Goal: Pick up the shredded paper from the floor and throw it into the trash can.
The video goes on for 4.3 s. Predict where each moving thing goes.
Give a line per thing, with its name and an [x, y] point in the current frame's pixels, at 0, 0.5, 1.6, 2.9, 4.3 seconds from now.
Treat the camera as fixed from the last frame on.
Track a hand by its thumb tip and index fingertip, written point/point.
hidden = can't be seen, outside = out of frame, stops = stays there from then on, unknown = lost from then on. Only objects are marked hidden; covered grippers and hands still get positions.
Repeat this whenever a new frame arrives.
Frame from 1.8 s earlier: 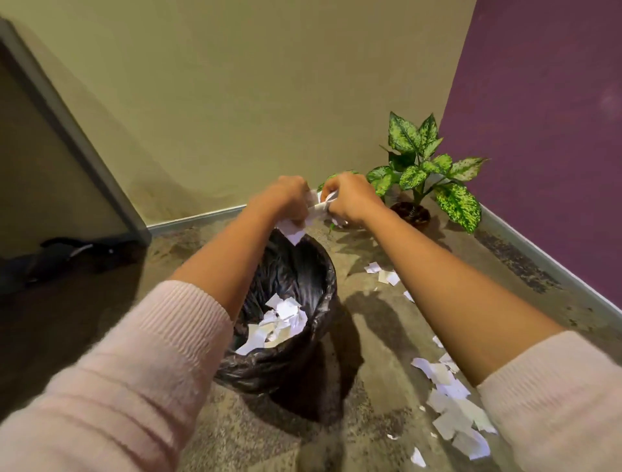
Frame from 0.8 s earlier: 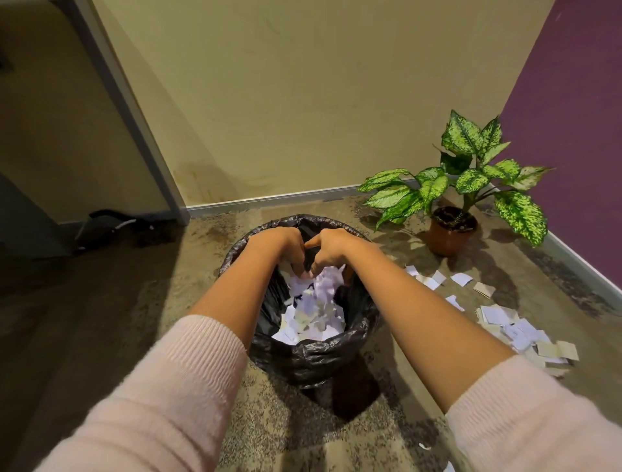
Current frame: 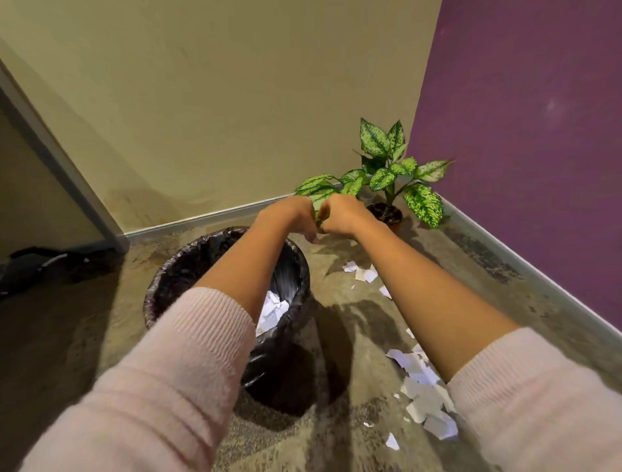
bunch of torn paper scraps: [436, 308] [436, 308] [442, 307] [430, 342] [265, 234]
left hand: [319, 244]/[312, 227] [385, 287]/[382, 270] [421, 333]/[437, 284] [408, 332]/[419, 330] [243, 231]/[249, 227]
right hand: [326, 230]/[323, 224] [403, 280]/[402, 267] [437, 336]/[447, 296] [442, 352]/[435, 342] [288, 227]/[284, 214]

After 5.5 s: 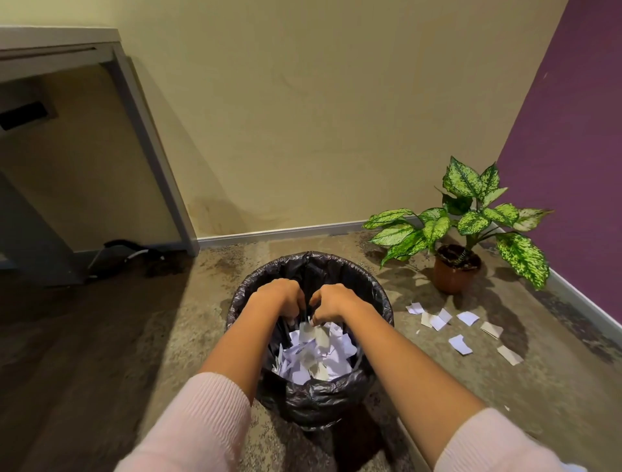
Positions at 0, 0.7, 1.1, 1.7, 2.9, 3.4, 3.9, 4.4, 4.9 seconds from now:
bunch of white and beige paper scraps: outside outside outside outside outside outside [492, 411] [423, 289] [318, 283]
left hand: [286, 320]/[305, 309] [404, 292]/[400, 264] [483, 363]/[479, 331] outside/[507, 408] outside/[501, 463] outside [487, 406]/[494, 401] [417, 291]/[425, 279] [302, 297]/[311, 282]
right hand: [311, 326]/[311, 306] [410, 297]/[410, 275] [499, 367]/[495, 343] [529, 455]/[556, 424] outside outside [517, 416]/[507, 408] [444, 289]/[439, 282] [334, 293]/[327, 282]

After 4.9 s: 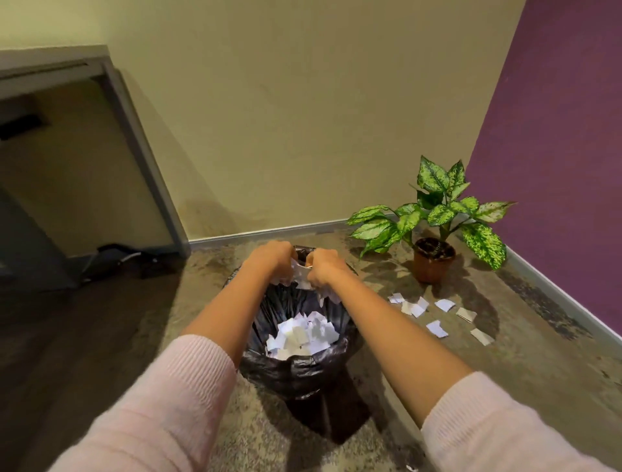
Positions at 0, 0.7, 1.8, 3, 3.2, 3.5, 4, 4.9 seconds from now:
bunch of white and beige paper scraps: [300, 273] [303, 328] [303, 328] hidden hidden hidden hidden hidden
small bunch of white paper bits: outside outside outside outside outside outside outside [432, 422]
tiny white paper bits: [445, 451] [445, 451] [445, 451] outside outside hidden hidden outside
left hand: [284, 285]/[293, 272] [304, 297]/[298, 274] [414, 431]/[416, 422] outside outside outside [438, 470]/[440, 462] [429, 417]/[436, 419]
right hand: [313, 281]/[308, 272] [324, 282]/[320, 264] [454, 423]/[440, 420] outside outside [464, 467]/[455, 465] [472, 468]/[462, 469] outside/[458, 469]

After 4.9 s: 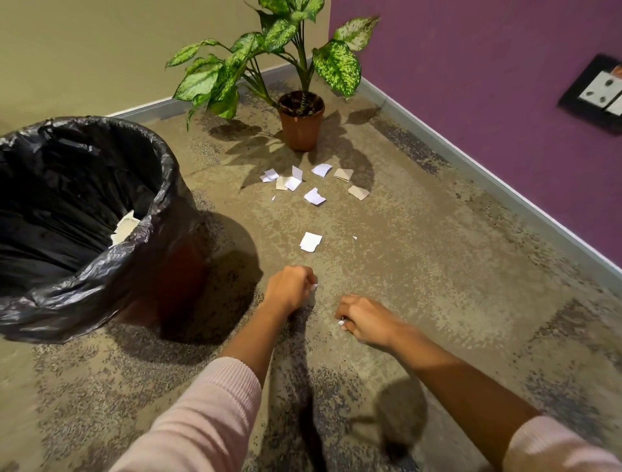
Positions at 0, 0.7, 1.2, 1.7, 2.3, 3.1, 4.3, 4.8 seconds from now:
small bunch of white paper bits: [313, 287] [312, 241] [312, 238] [310, 245] [284, 169] [32, 184] hidden hidden
tiny white paper bits: [341, 322] [362, 252] [354, 233] [358, 228] [297, 154] [70, 156] hidden hidden
left hand: [307, 284]/[315, 283] [312, 252]/[307, 234] [306, 237]/[307, 234] [307, 249]/[306, 247] [268, 161]/[267, 159] [9, 179]/outside [289, 188]/[283, 173] [293, 208]/[272, 165]
right hand: [345, 321]/[337, 319] [361, 255]/[355, 252] [360, 234]/[359, 234] [360, 231]/[360, 237] [301, 163]/[294, 168] [84, 154]/[88, 158] [316, 184]/[310, 186] [309, 201]/[311, 173]

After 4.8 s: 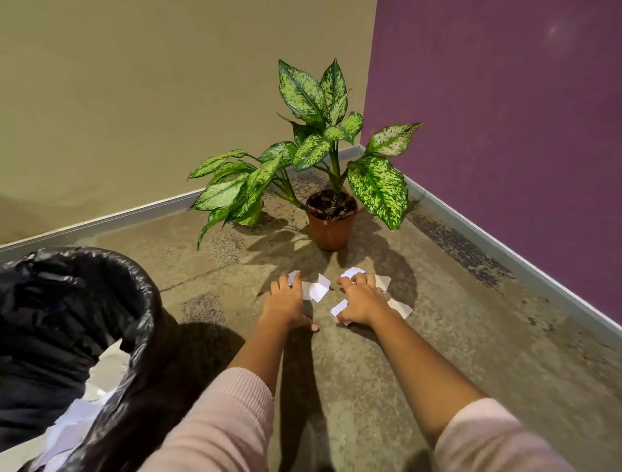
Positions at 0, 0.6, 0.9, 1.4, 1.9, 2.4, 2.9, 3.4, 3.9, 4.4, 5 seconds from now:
small handful of paper scraps: [309, 288] [315, 289] [321, 296] [328, 346] [305, 320] [299, 307] [299, 305] [271, 312] [294, 317] [245, 239] outside
small handful of paper scraps: [365, 292] [353, 297] [360, 300] [392, 326] [398, 313] [391, 307] [390, 306] [392, 318] [373, 319] [283, 241] outside
left hand: [316, 330]/[296, 272] [338, 303]/[325, 272] [324, 305]/[322, 296] [317, 340]/[324, 336] [291, 323]/[289, 298] [294, 311]/[293, 307] [289, 312]/[288, 315] [275, 322]/[265, 322] [290, 327]/[285, 324] [224, 251]/[223, 246] outside
right hand: [337, 321]/[340, 282] [345, 324]/[346, 271] [357, 318]/[353, 281] [390, 338]/[389, 337] [408, 319]/[405, 319] [396, 311]/[402, 306] [396, 305]/[405, 305] [385, 316]/[388, 328] [368, 324]/[372, 334] [295, 243]/[303, 262] [5, 245]/[11, 276]

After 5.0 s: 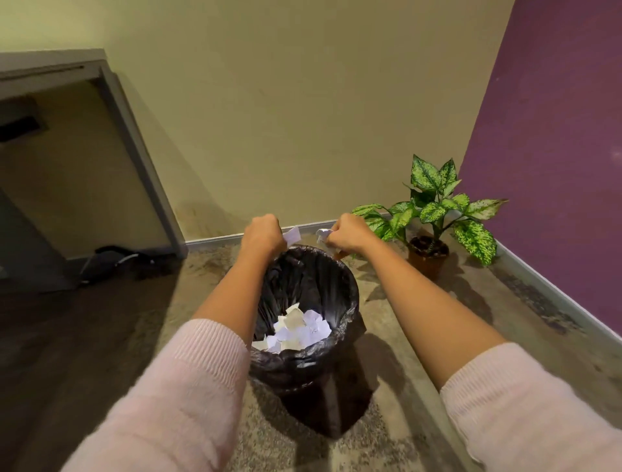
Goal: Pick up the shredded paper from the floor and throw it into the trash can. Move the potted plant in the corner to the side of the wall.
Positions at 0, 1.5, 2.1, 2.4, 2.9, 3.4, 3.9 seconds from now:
small handful of paper scraps: [291, 236] [291, 324] hidden hidden hidden hidden hidden
small handful of paper scraps: [325, 237] [313, 328] hidden hidden hidden hidden hidden
left hand: [278, 246]/[273, 244] [275, 292]/[268, 277] [330, 264]/[317, 255] [378, 264]/[364, 256] [435, 264]/[411, 249] [487, 201]/[447, 179] [471, 192]/[437, 180]
right hand: [327, 240]/[335, 252] [312, 287]/[317, 285] [350, 281]/[366, 280] [401, 292]/[416, 287] [445, 275]/[451, 264] [493, 202]/[501, 193] [507, 190]/[517, 191]

